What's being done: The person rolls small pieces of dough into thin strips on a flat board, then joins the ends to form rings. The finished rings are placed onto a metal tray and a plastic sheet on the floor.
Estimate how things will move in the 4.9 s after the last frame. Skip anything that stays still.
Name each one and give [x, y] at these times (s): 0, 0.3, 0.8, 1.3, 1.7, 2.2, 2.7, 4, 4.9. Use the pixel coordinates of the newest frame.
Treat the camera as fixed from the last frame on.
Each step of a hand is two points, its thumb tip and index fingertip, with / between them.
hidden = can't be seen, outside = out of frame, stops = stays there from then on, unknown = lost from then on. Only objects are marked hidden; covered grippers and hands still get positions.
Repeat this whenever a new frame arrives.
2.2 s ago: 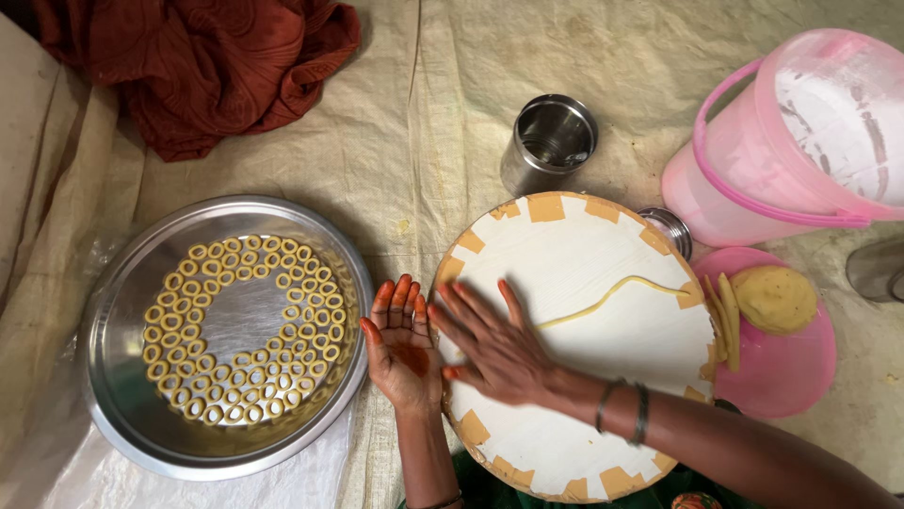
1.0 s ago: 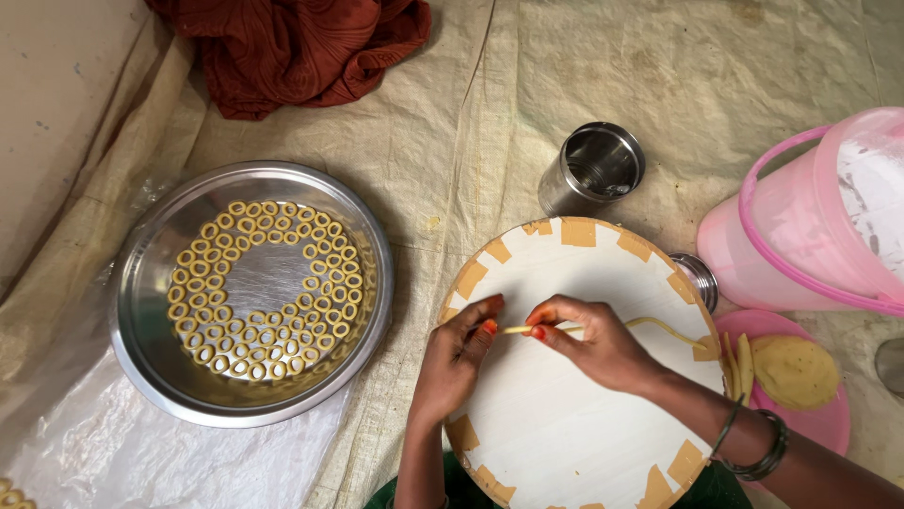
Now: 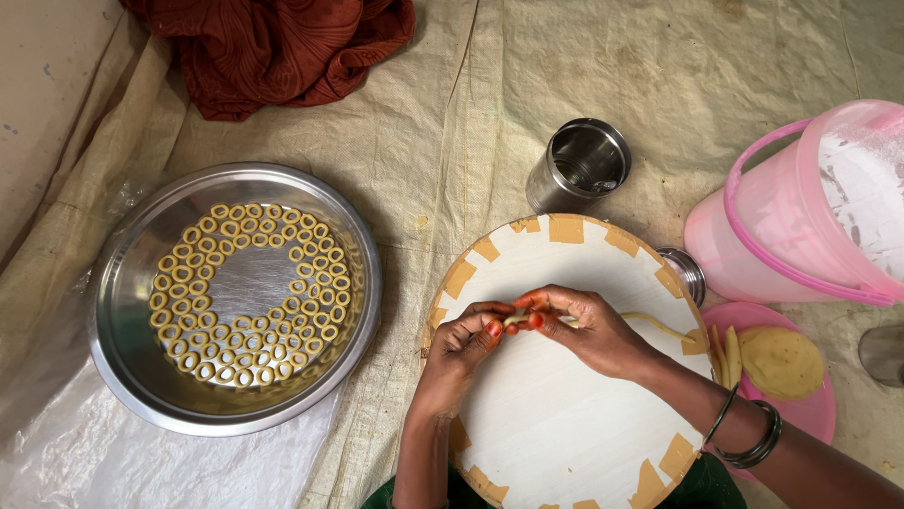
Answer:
long yellow dough strip: [568, 320] [566, 323] [619, 316] [625, 314] [624, 316] [619, 314] [606, 320] [601, 321] [610, 319]
small yellow dough ring: hidden hidden hidden hidden [487, 301] [476, 308] [471, 303] [472, 308] [453, 313]
left hand: [504, 330]/[519, 323] [504, 325]/[512, 315] [510, 336]/[520, 315] [509, 343]/[512, 330] [492, 321]/[495, 304] [470, 317]/[481, 306] [463, 312]/[476, 300] [484, 322]/[481, 314] [446, 346]/[446, 332]
right hand: [530, 324]/[515, 312] [522, 330]/[515, 321] [525, 342]/[517, 334] [525, 352]/[522, 343] [525, 340]/[518, 334] [521, 346]/[513, 339] [524, 348]/[512, 332] [532, 356]/[524, 342] [542, 360]/[534, 334]

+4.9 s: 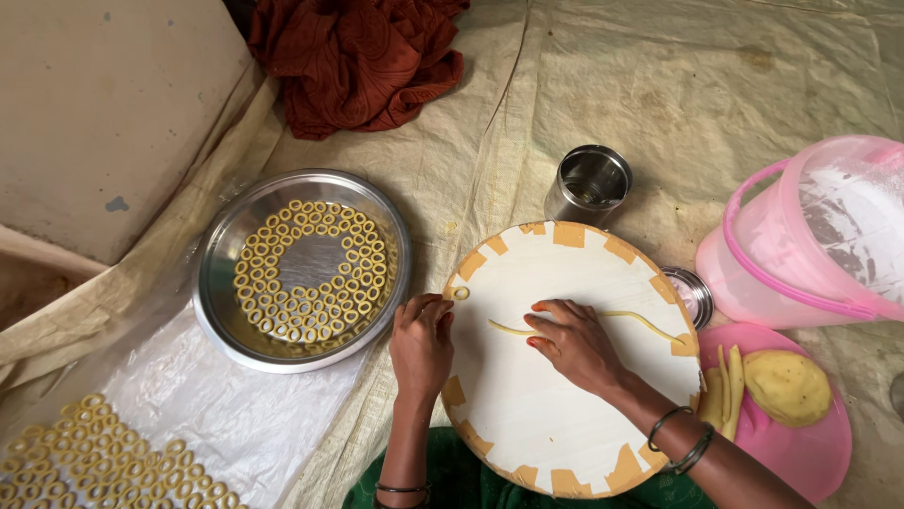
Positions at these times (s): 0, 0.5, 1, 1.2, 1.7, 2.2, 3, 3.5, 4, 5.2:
long yellow dough strip: [596, 314] [612, 318] [549, 332] [539, 331] [517, 339] [517, 352] [549, 358] [566, 378] [555, 419] [565, 418]
small yellow dough ring: hidden hidden hidden hidden hidden hidden [482, 323] [513, 396] outside [469, 350]
left hand: [446, 315]/[448, 304] [505, 330]/[513, 315] [533, 357]/[542, 359] [518, 340]/[531, 348] [503, 337]/[514, 333] [505, 350]/[512, 336] [485, 339]/[487, 316] [497, 409]/[519, 390] outside [466, 368]/[469, 358]
right hand: [532, 343]/[528, 321] [545, 337]/[541, 332] [559, 330]/[554, 325] [555, 329]/[544, 323] [522, 351]/[515, 347] [518, 361]/[511, 355] [542, 345]/[534, 346] [563, 354]/[549, 354] [555, 395]/[538, 392] [575, 393]/[555, 387]

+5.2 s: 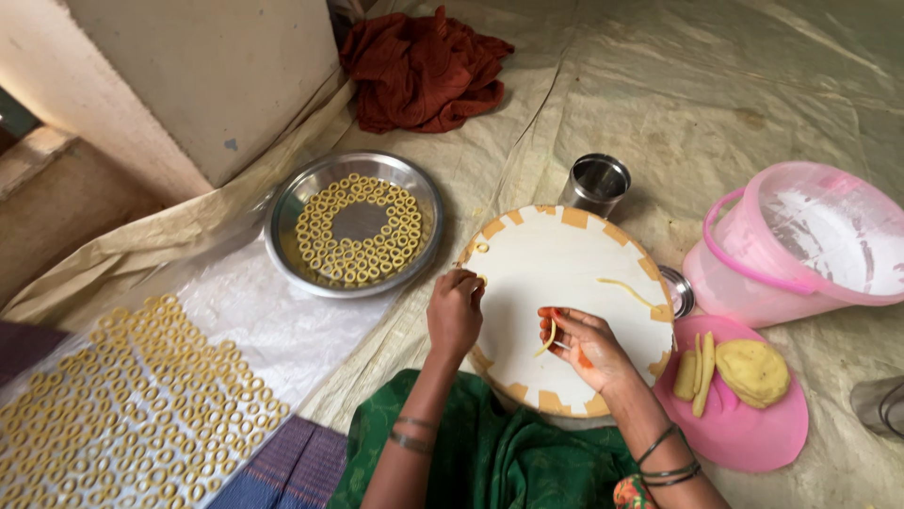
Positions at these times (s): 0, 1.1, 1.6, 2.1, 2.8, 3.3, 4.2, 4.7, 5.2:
long yellow dough strip: [549, 336] [575, 319] [569, 279] [578, 274] [558, 268] [560, 273] [576, 277] [581, 286] [594, 306]
small yellow dough ring: [480, 283] [481, 246] stops
left hand: [477, 290]/[480, 284] [563, 307]/[573, 292] [563, 278]/[569, 268] [566, 279]/[570, 282] [546, 259]/[556, 263] [553, 268]/[560, 259] [548, 266]/[550, 261] [541, 267]/[546, 267] [527, 261]/[528, 256]
right hand: [558, 315]/[543, 315] [568, 312]/[566, 281] [579, 298]/[575, 295] [586, 277]/[577, 269] [562, 282]/[557, 284] [558, 286]/[554, 287] [577, 280]/[573, 284] [584, 286]/[576, 293] [589, 292]/[581, 292]

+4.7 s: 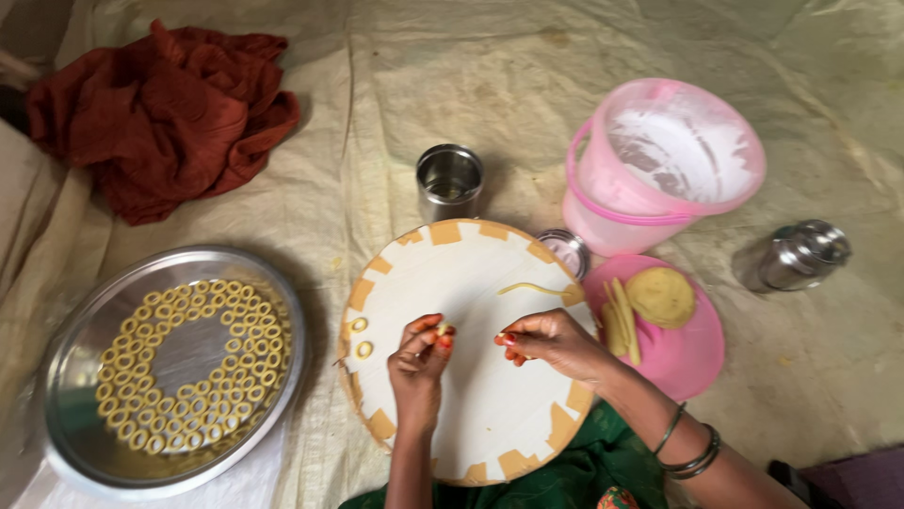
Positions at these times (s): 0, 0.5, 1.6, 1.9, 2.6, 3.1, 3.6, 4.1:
long yellow dough strip: [503, 338] [527, 356] [534, 361] [540, 357] [506, 345] [490, 355] hidden hidden
small yellow dough ring: [444, 329] [431, 325] [357, 300] [377, 282] stops
left hand: [449, 339]/[455, 335] [429, 337]/[428, 329] [357, 315]/[363, 305] [358, 316]/[355, 304] [505, 357]/[509, 332] [470, 356]/[470, 336] [429, 362]/[430, 336] [424, 359]/[424, 337]
right hand: [507, 340]/[499, 346] [516, 344]/[504, 343] [522, 348]/[512, 355] [529, 345]/[518, 353] [526, 355]/[512, 318] [504, 357]/[498, 345] [454, 327]/[448, 287] [451, 316]/[445, 272]

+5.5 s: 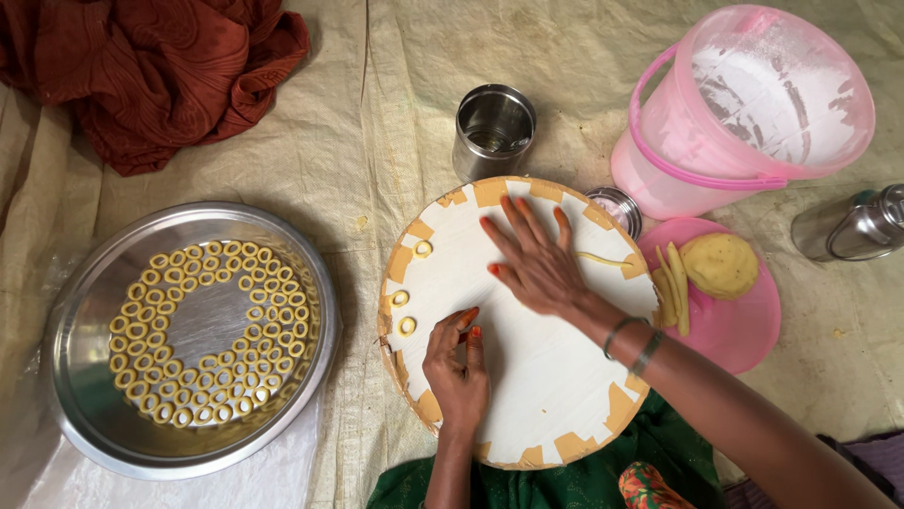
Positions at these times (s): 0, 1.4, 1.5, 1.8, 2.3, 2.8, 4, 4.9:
long yellow dough strip: hidden [533, 319] [537, 322] [543, 325] [531, 320] [529, 320] [506, 359] [605, 497]
left hand: [473, 332]/[474, 310] [501, 327]/[504, 307] [516, 329]/[520, 315] [530, 337]/[533, 330] [524, 332]/[531, 317] [526, 333]/[529, 318] [502, 357]/[502, 345] [583, 476]/[584, 463]
right hand: [491, 265]/[486, 218] [552, 319]/[546, 310] [556, 323]/[548, 311] [554, 325]/[547, 313] [545, 320]/[530, 311] [543, 338]/[531, 306] [585, 331]/[564, 317] outside/[824, 405]

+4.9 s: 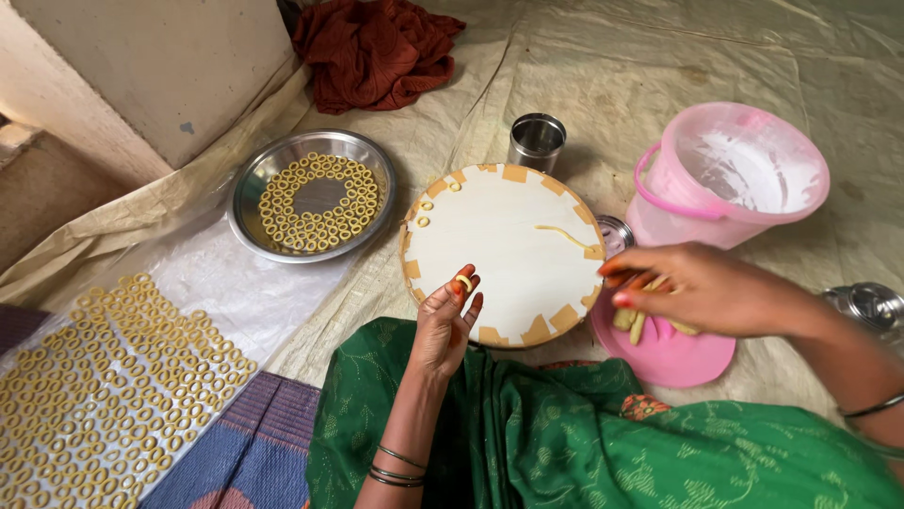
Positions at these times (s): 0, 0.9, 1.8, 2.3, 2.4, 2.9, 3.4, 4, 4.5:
long yellow dough strip: [462, 284] [461, 297] hidden hidden hidden [435, 178] stops
short yellow dough strip: [565, 233] [565, 233] [550, 234] [553, 229] [553, 229] [548, 232] [532, 236] [535, 241] [527, 240]
left hand: [461, 286]/[467, 285] [466, 294]/[470, 288] [433, 236]/[430, 233] [426, 188]/[426, 181] [429, 193]/[427, 184] [524, 233]/[525, 226] [525, 235]/[524, 232] [522, 251]/[528, 252] [525, 243]/[530, 241]
right hand: [630, 301]/[612, 280] [535, 294]/[539, 274] [571, 246]/[565, 245] [570, 241]/[567, 233] [576, 239]/[573, 230] [570, 243]/[566, 235] [538, 248]/[536, 229] [548, 242]/[537, 235] [530, 259]/[523, 260]

